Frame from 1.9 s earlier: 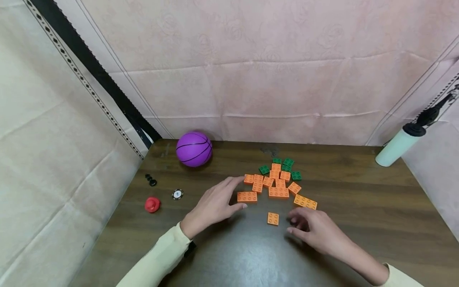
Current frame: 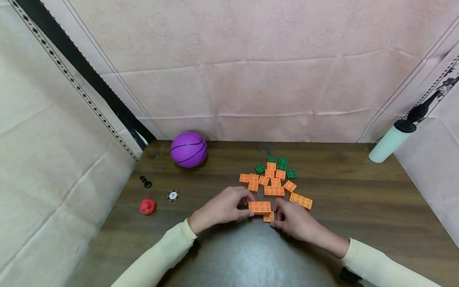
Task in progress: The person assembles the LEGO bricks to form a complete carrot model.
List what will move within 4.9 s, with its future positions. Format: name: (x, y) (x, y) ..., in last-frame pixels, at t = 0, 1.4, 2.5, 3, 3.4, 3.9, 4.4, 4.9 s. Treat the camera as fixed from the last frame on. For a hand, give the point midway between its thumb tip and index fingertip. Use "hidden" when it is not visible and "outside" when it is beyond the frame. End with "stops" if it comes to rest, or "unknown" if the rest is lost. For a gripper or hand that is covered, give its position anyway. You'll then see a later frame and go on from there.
long orange brick: (260, 207) (268, 214) stops
left hand: (252, 209) (261, 216) (262, 216) (262, 217) (262, 216) (263, 217) (268, 216) (268, 216)
right hand: (271, 219) (275, 217) (277, 219) (276, 220) (277, 219) (296, 202) stops

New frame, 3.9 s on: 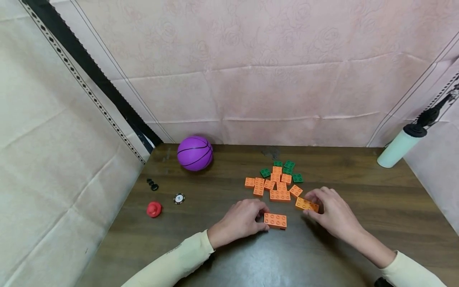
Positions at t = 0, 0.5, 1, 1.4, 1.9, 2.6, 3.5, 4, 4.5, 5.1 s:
long yellow-orange brick: (307, 205) (307, 205) (308, 208) (303, 208) (292, 216) (288, 219) stops
left hand: (268, 221) (273, 220) (273, 220) (273, 220) (274, 220) (273, 220) (274, 220) (273, 221) (274, 221) (272, 194)
right hand: (303, 206) (301, 207) (302, 209) (298, 208) (286, 217) (283, 221) stops

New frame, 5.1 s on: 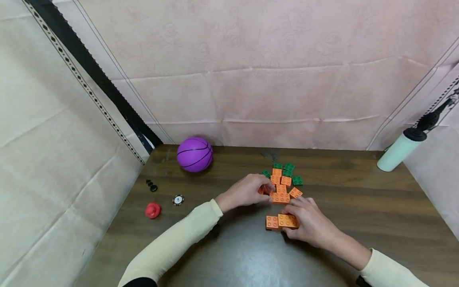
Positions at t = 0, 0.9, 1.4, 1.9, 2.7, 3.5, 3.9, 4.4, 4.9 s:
long orange brick: (280, 198) (280, 199) (276, 200) (268, 212) (269, 217) stops
left hand: (272, 196) (275, 200) (272, 202) (268, 213) (268, 219) stops

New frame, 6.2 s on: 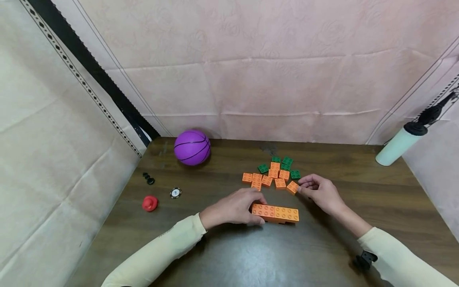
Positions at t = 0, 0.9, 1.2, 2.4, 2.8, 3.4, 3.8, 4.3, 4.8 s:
small square orange brick: (293, 187) (293, 187) (293, 188) (293, 212) stops
right hand: (298, 186) (291, 188) (292, 189) (289, 213) (289, 214) stops

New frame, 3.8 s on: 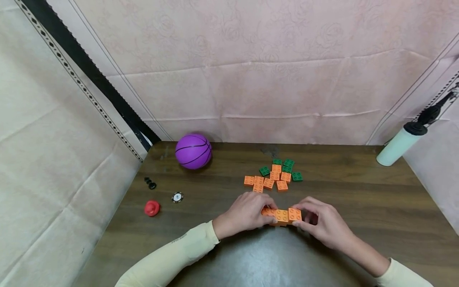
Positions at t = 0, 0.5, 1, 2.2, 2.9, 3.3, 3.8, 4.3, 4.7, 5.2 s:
small square orange brick: (283, 186) (283, 186) (283, 186) (283, 186) (283, 186) (282, 186) (283, 191) (289, 189) (287, 196) (282, 209)
right hand: (289, 217) (290, 217) (290, 218) (289, 218) (282, 186) (280, 187) (280, 192) (286, 190) (284, 198) (279, 211)

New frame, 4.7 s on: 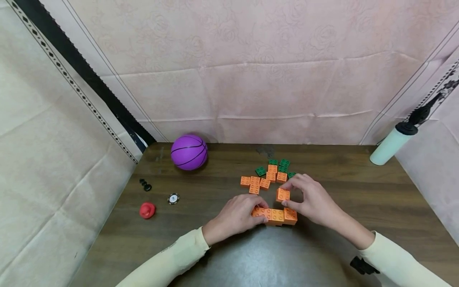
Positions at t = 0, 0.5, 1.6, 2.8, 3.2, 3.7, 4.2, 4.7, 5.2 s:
small square orange brick: (283, 195) (279, 209) (278, 211) stops
left hand: (266, 215) (267, 215) (266, 215) (267, 215) (267, 215) (268, 215) (267, 216) (266, 211) (242, 177)
right hand: (280, 198) (276, 211) (275, 215) stops

